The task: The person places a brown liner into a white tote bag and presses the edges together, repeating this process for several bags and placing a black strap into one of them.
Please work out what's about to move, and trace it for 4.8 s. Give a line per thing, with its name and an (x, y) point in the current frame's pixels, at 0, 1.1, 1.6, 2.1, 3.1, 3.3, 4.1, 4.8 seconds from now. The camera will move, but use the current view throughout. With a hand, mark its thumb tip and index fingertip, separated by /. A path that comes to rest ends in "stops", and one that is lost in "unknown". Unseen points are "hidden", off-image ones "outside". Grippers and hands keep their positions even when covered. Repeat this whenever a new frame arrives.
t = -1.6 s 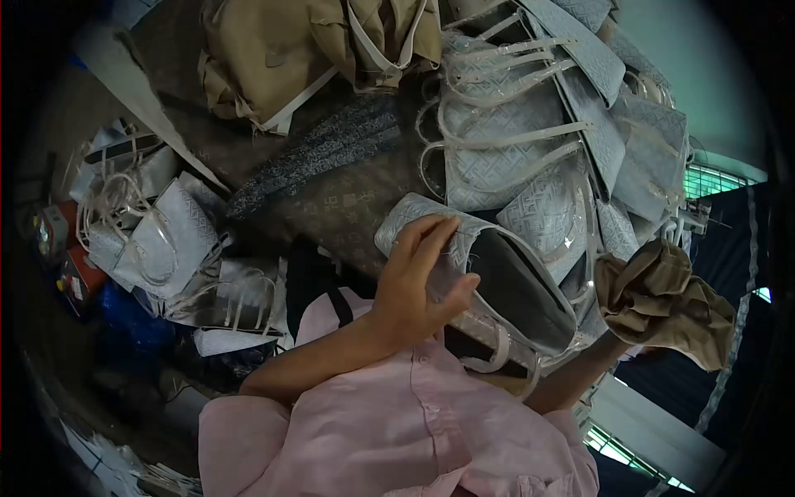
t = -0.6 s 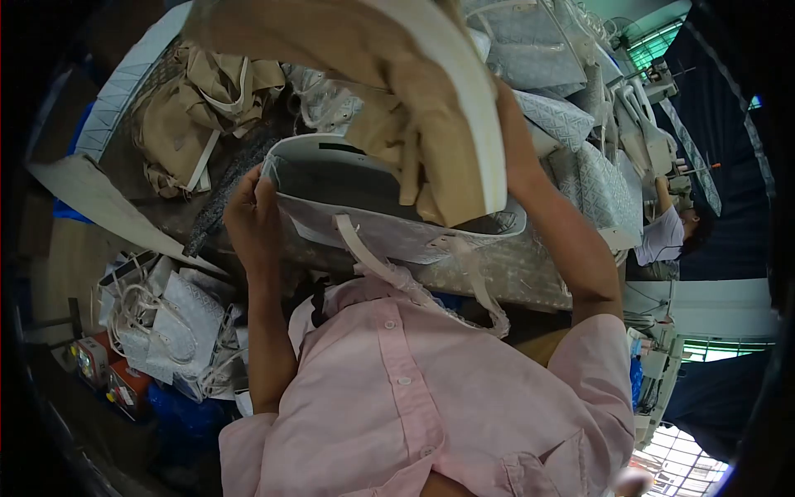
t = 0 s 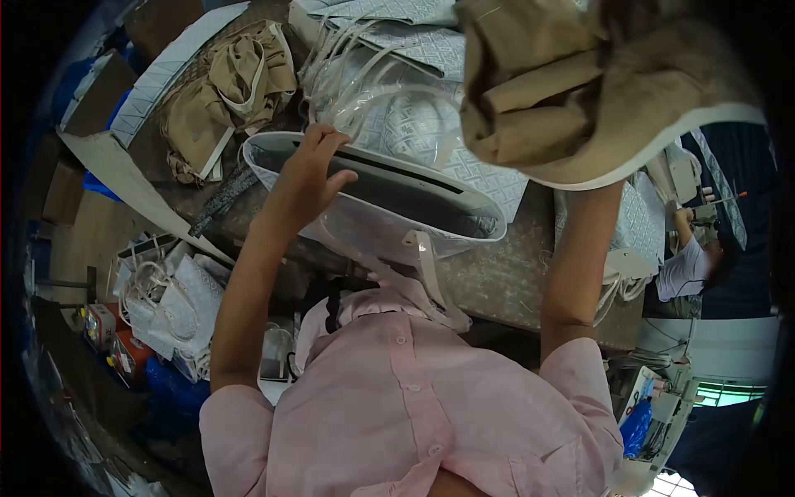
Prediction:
white patterned tote bag: (379, 211) (374, 231) (343, 226) (321, 191) (345, 181) (353, 179) (333, 162) (349, 162)
brown fabric liner: (590, 87) (361, 160) (338, 167) (315, 179) (350, 183) (360, 182) (344, 162) (357, 164)
left hand: (348, 175)/(343, 135) (345, 203)/(345, 178) (300, 191)/(279, 156) (286, 183)/(272, 140) (276, 190)/(272, 168) (284, 188)/(280, 168) (290, 181)/(287, 160) (293, 179)/(290, 161)
right hand: (585, 97)/(575, 70) (427, 172)/(399, 119) (381, 206)/(337, 81) (342, 182)/(338, 154) (291, 186)/(293, 173) (313, 188)/(314, 178) (318, 175)/(321, 170) (313, 177)/(320, 172)

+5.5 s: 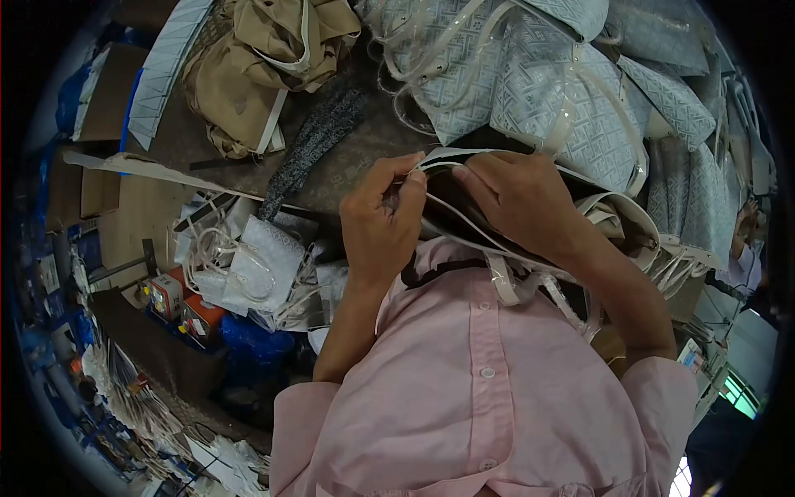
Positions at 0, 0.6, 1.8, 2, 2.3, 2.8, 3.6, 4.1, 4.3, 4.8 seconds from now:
white patterned tote bag: (528, 224) (535, 227) (544, 236) (548, 234) (539, 229) (537, 225) (554, 234) (555, 241) (574, 249) (607, 262)
brown fabric liner: (547, 221) (566, 228) (549, 233) (552, 231) (546, 225) (544, 225) (553, 231) (563, 240) (583, 247) (609, 261)
left hand: (414, 173)/(414, 161) (424, 168)/(425, 158) (428, 200)/(412, 184) (431, 193)/(410, 181) (459, 195)/(411, 178) (423, 203)/(408, 183) (404, 200)/(399, 191) (449, 181)/(439, 153) (472, 189)/(489, 163) (643, 232)/(648, 210)
right hand: (457, 181)/(477, 187) (454, 177)/(471, 183) (437, 169)/(420, 158) (429, 175)/(399, 166) (428, 173)/(414, 163) (425, 180)/(409, 166) (433, 166)/(438, 160) (715, 200)/(712, 177) (654, 283)/(654, 269) (642, 258)/(655, 265)

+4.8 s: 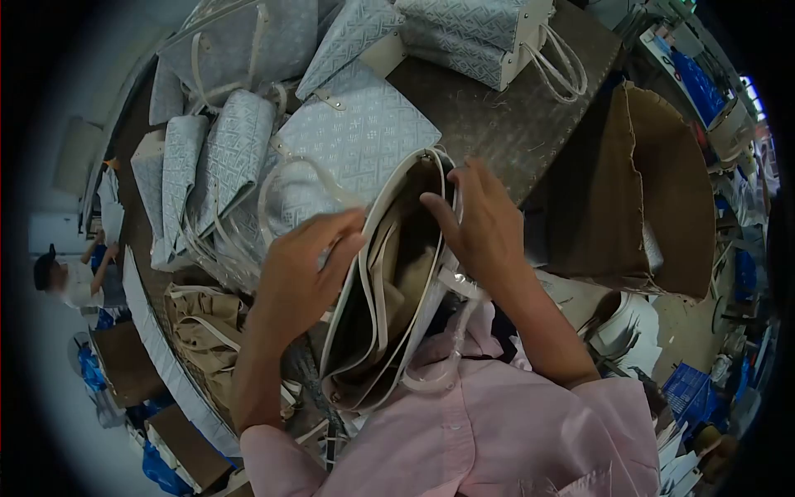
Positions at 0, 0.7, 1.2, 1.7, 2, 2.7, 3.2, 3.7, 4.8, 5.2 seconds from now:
white patterned tote bag: (395, 283) (413, 257) (418, 255) (441, 230) (453, 215) (444, 218) (445, 231) (451, 238) (439, 215) (438, 216)
brown fabric liner: (395, 280) (417, 257) (418, 258) (436, 236) (446, 223) (438, 225) (440, 237) (445, 243) (436, 217) (434, 218)
left hand: (364, 245)/(357, 217) (430, 169)/(438, 162) (441, 180)/(441, 169) (454, 184)/(467, 174) (461, 181)/(467, 179) (459, 175)/(461, 177) (473, 198)/(475, 182) (471, 199)/(473, 186) (454, 130)/(448, 131) (450, 137)/(454, 124)
right hand: (438, 199)/(458, 173) (455, 196)/(463, 192) (465, 200)/(472, 206) (475, 207)/(485, 216) (474, 215)/(485, 218) (476, 208)/(487, 219) (483, 211)/(491, 223) (486, 222)/(504, 240) (473, 146)/(478, 160) (470, 144)/(479, 157)

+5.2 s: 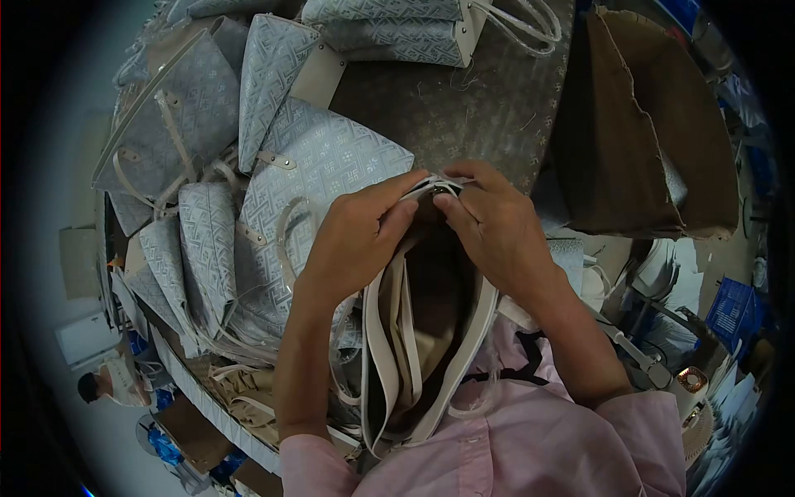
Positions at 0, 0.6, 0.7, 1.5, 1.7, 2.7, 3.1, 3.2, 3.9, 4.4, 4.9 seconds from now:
white patterned tote bag: (429, 317) (425, 321) (424, 322) (417, 341) (423, 342) (420, 359) (403, 349) (387, 384) (398, 371) (392, 386) (399, 369)
brown fabric liner: (425, 321) (422, 325) (421, 326) (413, 341) (418, 342) (413, 356) (392, 336) (377, 376) (381, 360) (382, 380) (396, 361)
left hand: (415, 203)/(415, 174) (422, 195)/(423, 182) (417, 190)/(421, 179) (440, 200)/(447, 184) (442, 206)/(454, 190) (429, 225)/(429, 214) (336, 433)/(297, 404) (340, 449)/(305, 429) (348, 452)/(342, 422) (345, 445)/(323, 433) (373, 355)/(359, 320)
right hand: (444, 202)/(462, 210) (445, 196)/(453, 204) (446, 201)/(453, 204) (459, 224)/(468, 216) (460, 216)/(469, 210) (448, 220)/(448, 210) (403, 225)/(386, 194) (403, 218)/(386, 189) (414, 235)/(429, 226) (433, 262)/(402, 244) (418, 254)/(382, 250)

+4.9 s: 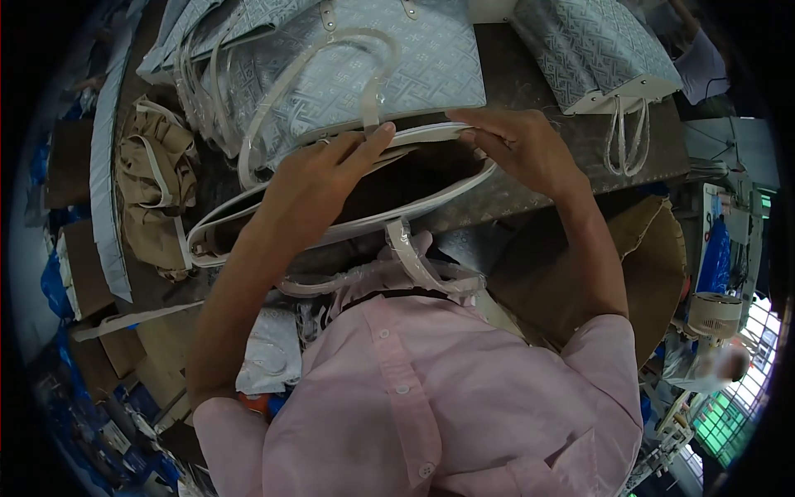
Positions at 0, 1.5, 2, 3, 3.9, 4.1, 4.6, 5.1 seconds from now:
white patterned tote bag: (354, 199) (317, 216) (307, 223) (300, 221) (306, 215) (300, 217) (292, 221) (289, 220)
brown fabric liner: (360, 189) (311, 204) (296, 203) (290, 201) (298, 201) (288, 206) (274, 212) (284, 208)
left hand: (347, 167)/(384, 126) (231, 220)/(222, 185) (239, 209)/(234, 169) (264, 193)/(239, 182) (253, 202)/(240, 196) (240, 211)/(228, 203) (206, 217)/(213, 211) (188, 229)/(190, 211)
right hand: (469, 138)/(452, 110) (386, 134)/(354, 116) (337, 163)/(276, 170) (318, 169)/(257, 176) (298, 174)/(306, 155) (266, 185)/(285, 163) (263, 185)/(282, 162) (325, 139)/(310, 105)

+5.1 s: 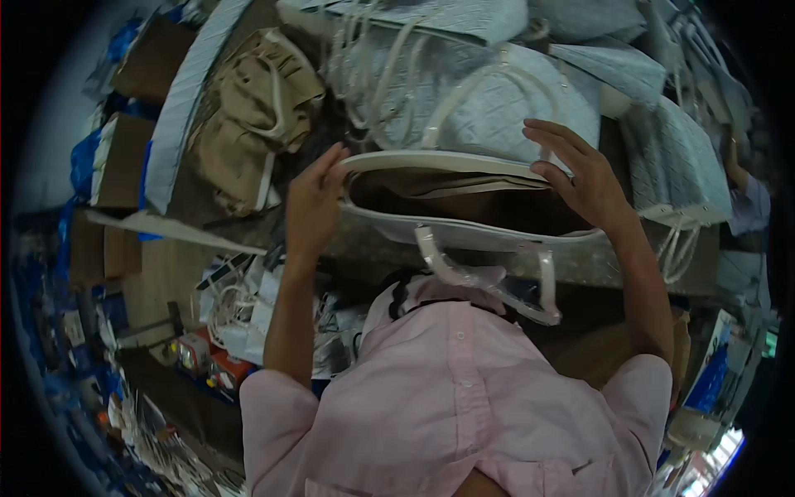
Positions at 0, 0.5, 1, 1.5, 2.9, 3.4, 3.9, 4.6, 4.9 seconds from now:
white patterned tote bag: (466, 209) (490, 212) (505, 219) (506, 225) (508, 220) (502, 227) (511, 211) (499, 216) (509, 210)
brown fabric liner: (466, 196) (508, 205) (523, 207) (521, 211) (506, 204) (504, 212) (539, 217) (507, 200) (524, 201)
left hand: (338, 165)/(340, 151) (525, 177)/(526, 162) (526, 175)/(562, 172) (527, 185)/(561, 184) (548, 182)/(524, 180) (541, 184)/(519, 189) (533, 200)/(534, 189) (486, 167)/(491, 158) (531, 221)/(533, 204)
right hand: (534, 164)/(532, 133) (573, 184)/(571, 176) (583, 190)/(573, 170) (587, 205)/(576, 184) (564, 194)/(559, 178) (584, 197)/(574, 189) (577, 202)/(572, 188) (583, 197)/(580, 186) (609, 233)/(608, 208)

